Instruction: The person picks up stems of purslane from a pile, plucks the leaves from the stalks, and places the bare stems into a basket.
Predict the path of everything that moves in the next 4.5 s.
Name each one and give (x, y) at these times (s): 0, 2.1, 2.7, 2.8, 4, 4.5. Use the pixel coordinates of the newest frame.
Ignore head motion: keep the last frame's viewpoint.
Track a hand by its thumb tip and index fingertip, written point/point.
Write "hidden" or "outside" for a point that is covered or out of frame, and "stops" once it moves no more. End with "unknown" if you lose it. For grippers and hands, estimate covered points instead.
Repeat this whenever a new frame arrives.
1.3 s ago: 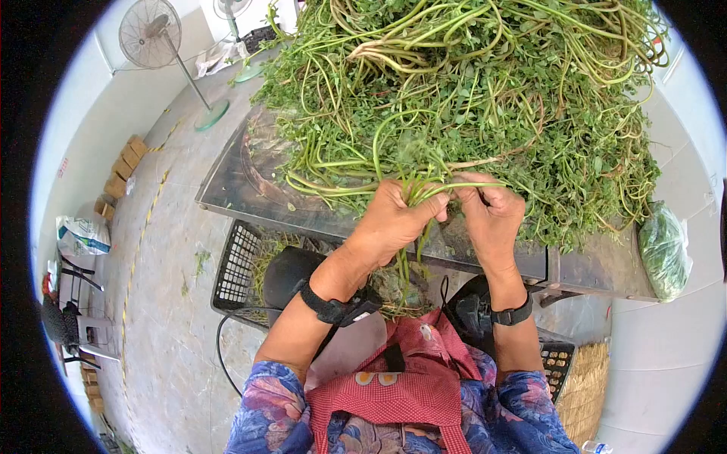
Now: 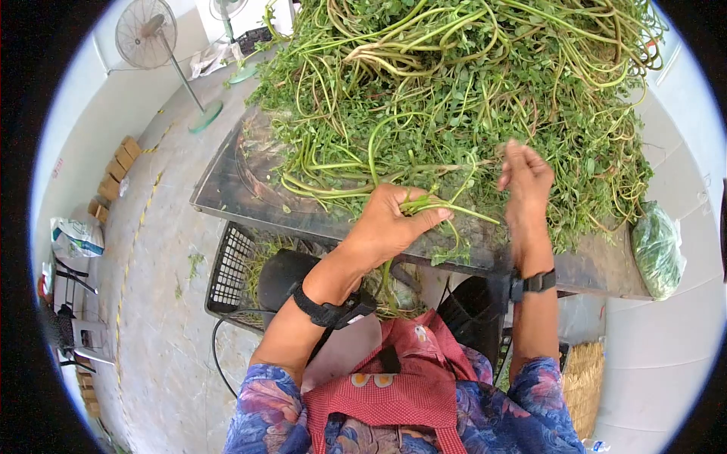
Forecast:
bunch of green purslane stems: (411, 209) (370, 180) (382, 179) (366, 151) (390, 166) (426, 176)
handful of purslane leaves: hidden (542, 152) hidden hidden (486, 153) (494, 152)
left hand: (447, 210)/(445, 213) (403, 160)/(409, 170) (396, 141)/(413, 155) (377, 113)/(397, 126) (421, 151)/(421, 158) (461, 158)/(454, 158)
right hand: (512, 141)/(502, 152) (534, 146)/(528, 155) (422, 178)/(414, 180) (441, 148)/(433, 149) (486, 114)/(473, 130) (488, 122)/(476, 124)

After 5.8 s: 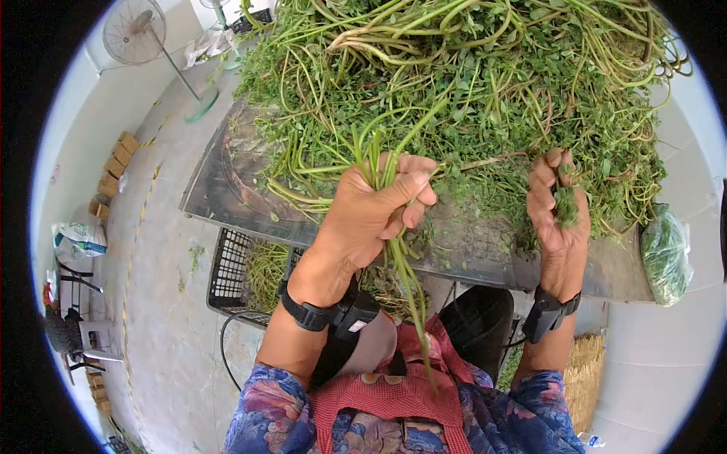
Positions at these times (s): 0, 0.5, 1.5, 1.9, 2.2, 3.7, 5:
bunch of green purslane stems: (382, 191) (393, 203) (340, 189) (301, 195) (284, 201) (259, 187) (340, 189)
handful of purslane leaves: (565, 204) (508, 194) (491, 252) (499, 236) (463, 219) (370, 136) (559, 226)
left hand: (426, 172)/(429, 167) (438, 187)/(445, 192) (351, 143)/(373, 156) (308, 137)/(304, 172) (275, 137)/(275, 184) (281, 182)/(280, 168) (387, 160)/(391, 153)
right hand: (560, 162)/(549, 167) (479, 176)/(473, 157) (480, 214)/(462, 220) (478, 212)/(477, 208) (432, 216)/(433, 207) (334, 135)/(339, 131) (515, 176)/(520, 154)

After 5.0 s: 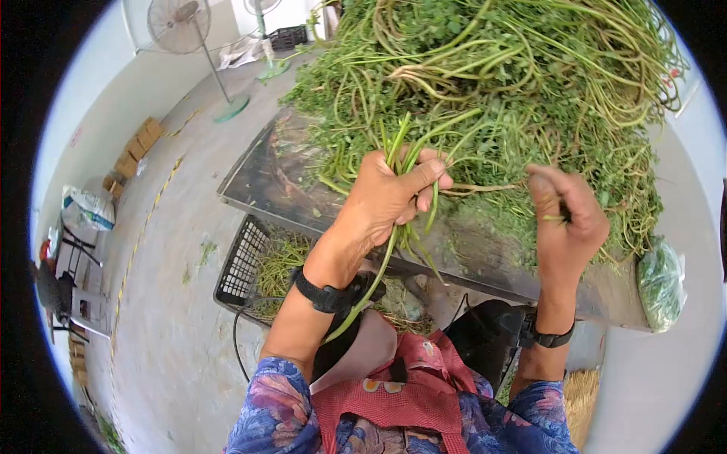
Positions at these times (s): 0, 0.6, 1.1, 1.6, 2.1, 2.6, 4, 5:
bunch of green purslane stems: (400, 184) (428, 212) (431, 215) (436, 222) (447, 229) (439, 229) (445, 231) (435, 222)
handful of purslane leaves: (559, 216) (502, 232) (534, 219) (564, 206) (519, 231) (510, 240) (521, 237) (531, 258)
left hand: (440, 165)/(441, 162) (467, 202)/(466, 200) (466, 210)/(459, 212) (473, 222)/(468, 222) (483, 232)/(484, 226) (476, 230)/(478, 226) (480, 237)/(477, 237) (469, 214)/(469, 222)
right hand: (529, 181)/(533, 166) (489, 219)/(488, 204) (566, 191)/(563, 188) (544, 204)/(537, 178) (497, 234)/(496, 224) (491, 240)/(487, 221) (500, 230)/(495, 208) (525, 220)/(514, 214)

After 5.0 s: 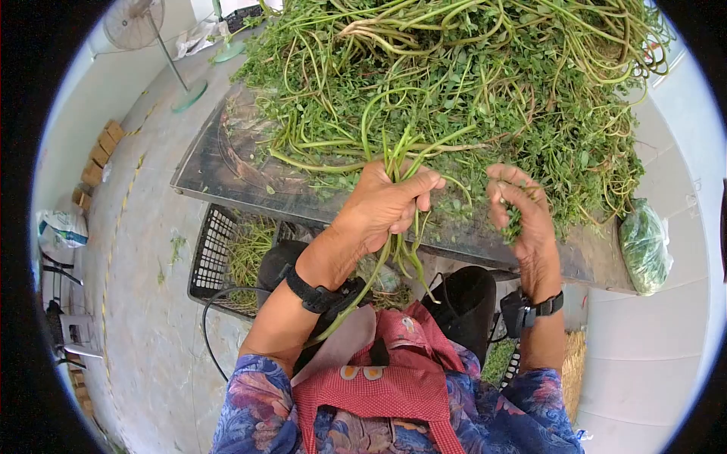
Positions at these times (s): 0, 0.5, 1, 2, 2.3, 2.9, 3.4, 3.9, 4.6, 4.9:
bunch of green purslane stems: (399, 187) (408, 196) (395, 190) (286, 163) (279, 168) (315, 162) (312, 163) (345, 177) (364, 183) (360, 177)
handful of purslane leaves: (511, 222) (500, 213) (487, 243) (501, 193) hidden hidden hidden hidden (466, 203) hidden
curved green purslane stem: (368, 107) (368, 107) (368, 107) (368, 107) (368, 107) (359, 109) (354, 109) (404, 125) (438, 145) (434, 133)
left hand: (437, 176)/(438, 185) (443, 185)/(443, 193) (434, 173)/(437, 183) (298, 118)/(315, 129) (296, 122)/(291, 145) (338, 125)/(351, 132) (336, 128)/(349, 138) (376, 144)/(397, 165) (399, 156)/(410, 165) (393, 148)/(401, 156)
right hand: (502, 180)/(489, 173) (487, 178)/(483, 179) (471, 205)/(456, 203) (500, 143)/(491, 140) (404, 151)/(399, 148) (356, 175)/(354, 161) (372, 162)/(364, 154) (402, 153)/(403, 133) (458, 163)/(441, 155) (556, 139)/(549, 133)

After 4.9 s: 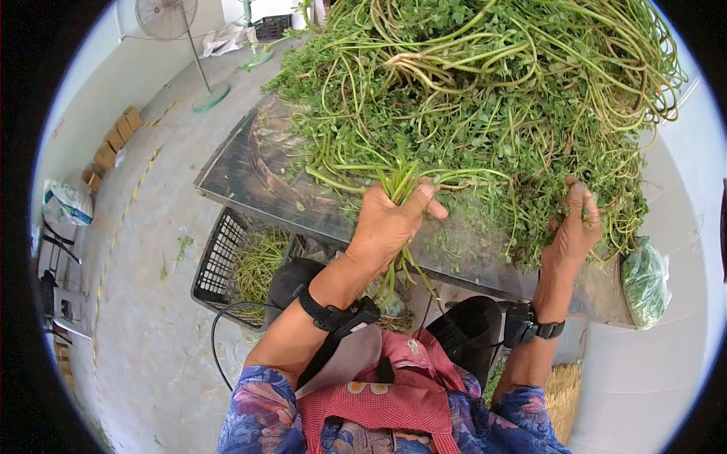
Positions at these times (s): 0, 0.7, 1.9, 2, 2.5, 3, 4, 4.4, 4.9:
bunch of green purslane stems: (398, 207) (421, 209) (425, 213) (413, 211) (414, 212) (417, 212) (415, 212) (410, 212) (426, 218)
handful of purslane leaves: hidden hidden (491, 215) (486, 232) (492, 232) (498, 231) (492, 226) (504, 232) (518, 240)
curved green purslane stem: (468, 173) (474, 182) (477, 181) (467, 171) (470, 176) (462, 182) (470, 181) (474, 176) (489, 195)
left hand: (432, 183)/(437, 191) (453, 201)/(456, 193) (454, 201)/(458, 199) (443, 194)/(447, 197) (448, 193)/(449, 200) (451, 195)/(452, 206) (449, 194)/(451, 204) (446, 191)/(448, 199) (458, 204)/(458, 211)
right hand: (573, 184)/(567, 178) (462, 192)/(464, 194) (470, 194)/(468, 195) (496, 192)/(490, 196) (499, 194)/(498, 185) (490, 216)/(485, 204) (472, 210)/(475, 200) (533, 188)/(529, 189) (533, 198)/(505, 183)

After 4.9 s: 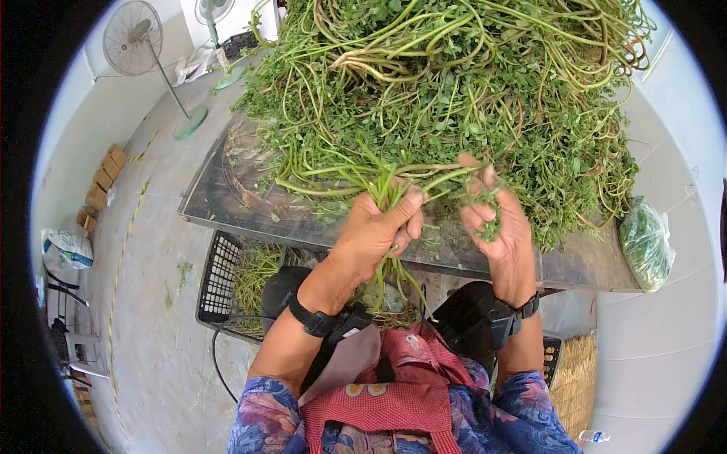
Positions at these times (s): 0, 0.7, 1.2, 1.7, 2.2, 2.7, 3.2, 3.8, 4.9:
bunch of green purslane stems: (386, 210) (377, 214) (378, 214) (399, 226) (401, 228) (391, 222) (396, 226) (399, 226) (407, 227)
handful of purslane leaves: (490, 218) (449, 241) (469, 233) (486, 206) (493, 223) (525, 239) (482, 244) (500, 222) (495, 216)
left hand: (416, 191)/(419, 198) (410, 195)/(417, 208) (411, 194)/(412, 217) (434, 217)/(431, 236) (446, 224)/(446, 225) (434, 213)/(431, 215) (437, 217)/(433, 224) (441, 225)/(437, 222) (441, 234)/(437, 225)
right hand: (498, 172)/(468, 162) (411, 236)/(404, 239) (434, 232)/(431, 232) (461, 196)/(466, 187) (460, 218)/(461, 219) (515, 208)/(505, 201) (455, 239)/(455, 231) (500, 186)/(493, 194) (469, 220)/(464, 210)

